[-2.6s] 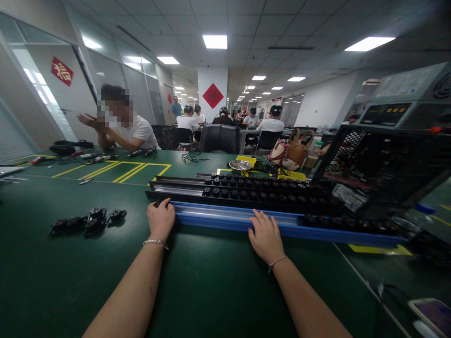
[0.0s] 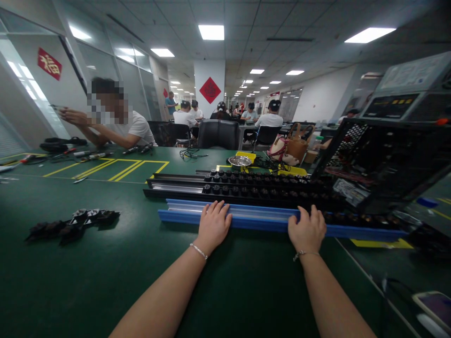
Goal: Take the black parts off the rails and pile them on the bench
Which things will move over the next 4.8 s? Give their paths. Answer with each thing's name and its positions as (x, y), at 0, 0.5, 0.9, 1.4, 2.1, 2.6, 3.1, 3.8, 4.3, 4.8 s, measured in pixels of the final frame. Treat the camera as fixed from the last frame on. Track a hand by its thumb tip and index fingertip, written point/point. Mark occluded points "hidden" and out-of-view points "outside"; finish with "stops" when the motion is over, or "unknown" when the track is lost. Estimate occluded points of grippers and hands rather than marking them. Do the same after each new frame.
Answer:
small black plastic part: (300, 215) (299, 217) (295, 217) (288, 218) (281, 218) (274, 215) (267, 214) (260, 212) (255, 211) (248, 211)
right hand: (294, 216)/(296, 206) (296, 217)/(294, 211) (293, 216)/(288, 212) (286, 216)/(281, 211) (279, 216)/(272, 212) (273, 217)/(266, 212) (267, 221)/(261, 213) (268, 220)/(265, 211) (264, 223)/(259, 210) (258, 225)/(253, 210)

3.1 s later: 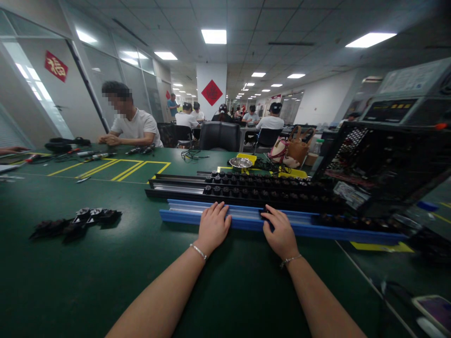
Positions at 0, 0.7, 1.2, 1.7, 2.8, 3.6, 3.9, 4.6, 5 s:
small black plastic part: (266, 215) (260, 214) (255, 213) (247, 212) (238, 211) (232, 210) (230, 210) (225, 208) (222, 208)
right hand: (267, 222)/(260, 214) (267, 221)/(264, 212) (263, 224)/(258, 212) (257, 226)/(252, 211) (253, 232)/(240, 216) (258, 227)/(253, 219) stops

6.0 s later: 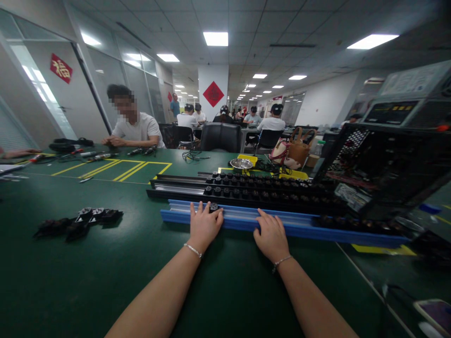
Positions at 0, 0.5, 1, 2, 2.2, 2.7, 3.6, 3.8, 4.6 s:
small black plastic part: (214, 207) (209, 207) (205, 206) (197, 205) (196, 205) (191, 204) (180, 203) (179, 202) (175, 202)
left hand: (221, 214)/(222, 209) (216, 212)/(217, 209) (214, 213)/(214, 207) (206, 208)/(206, 203) (204, 208)/(205, 203) (200, 206)/(200, 203) (189, 203)/(188, 201) (187, 202)/(186, 201) (183, 200)/(184, 202)

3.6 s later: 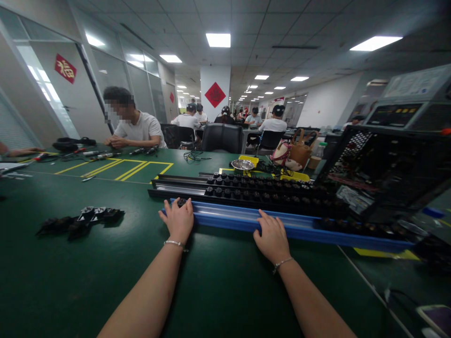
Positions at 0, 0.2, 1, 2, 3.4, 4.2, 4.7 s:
small black plastic part: (182, 203) (180, 203) (176, 202) (169, 202) hidden (118, 212) (127, 211)
left hand: (190, 203)/(189, 201) (189, 202)/(187, 201) (184, 201)/(185, 203) (178, 200)/(179, 203) unknown

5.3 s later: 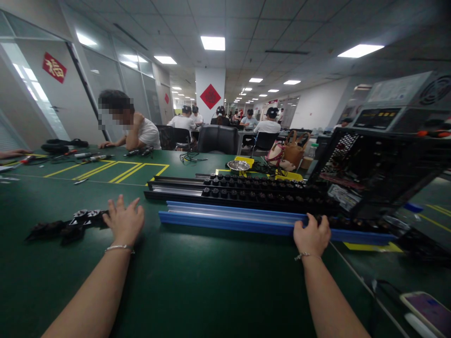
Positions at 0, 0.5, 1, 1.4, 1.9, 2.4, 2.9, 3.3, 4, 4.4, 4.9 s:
small black plastic part: (309, 222) (308, 222) (306, 222) (304, 221) (302, 221) (300, 221) (298, 222) (296, 221) (293, 221) (293, 221) (287, 220)
left hand: (142, 206)/(140, 201) (203, 221)/(204, 209) (213, 224)/(210, 210) (227, 218)/(216, 205) (226, 219)/(221, 208) (225, 219)/(220, 209) unknown
right hand: (300, 222)/(307, 214) (299, 222)/(309, 216) (299, 223)/(305, 215) (298, 223)/(304, 215) (297, 222)/(300, 215) (295, 222)/(298, 215) (294, 222)/(295, 215) (292, 222)/(293, 215) (289, 223)/(288, 215) (288, 223)/(288, 216) (283, 223)/(282, 215)

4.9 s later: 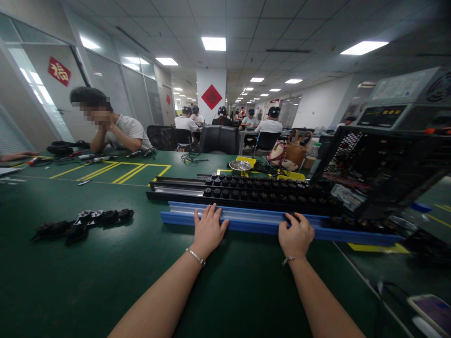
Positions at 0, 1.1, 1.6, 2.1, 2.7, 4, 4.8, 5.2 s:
small black plastic part: (290, 221) (281, 221) (276, 221) (274, 220) (267, 217) (258, 215) (252, 215) (249, 215)
right hand: (286, 223)/(285, 215) (277, 222)/(276, 215) (273, 223)/(271, 216) (271, 223)/(269, 216) (264, 224)/(261, 216) (259, 227)/(254, 217) (256, 229)/(250, 216) (255, 230)/(250, 214)

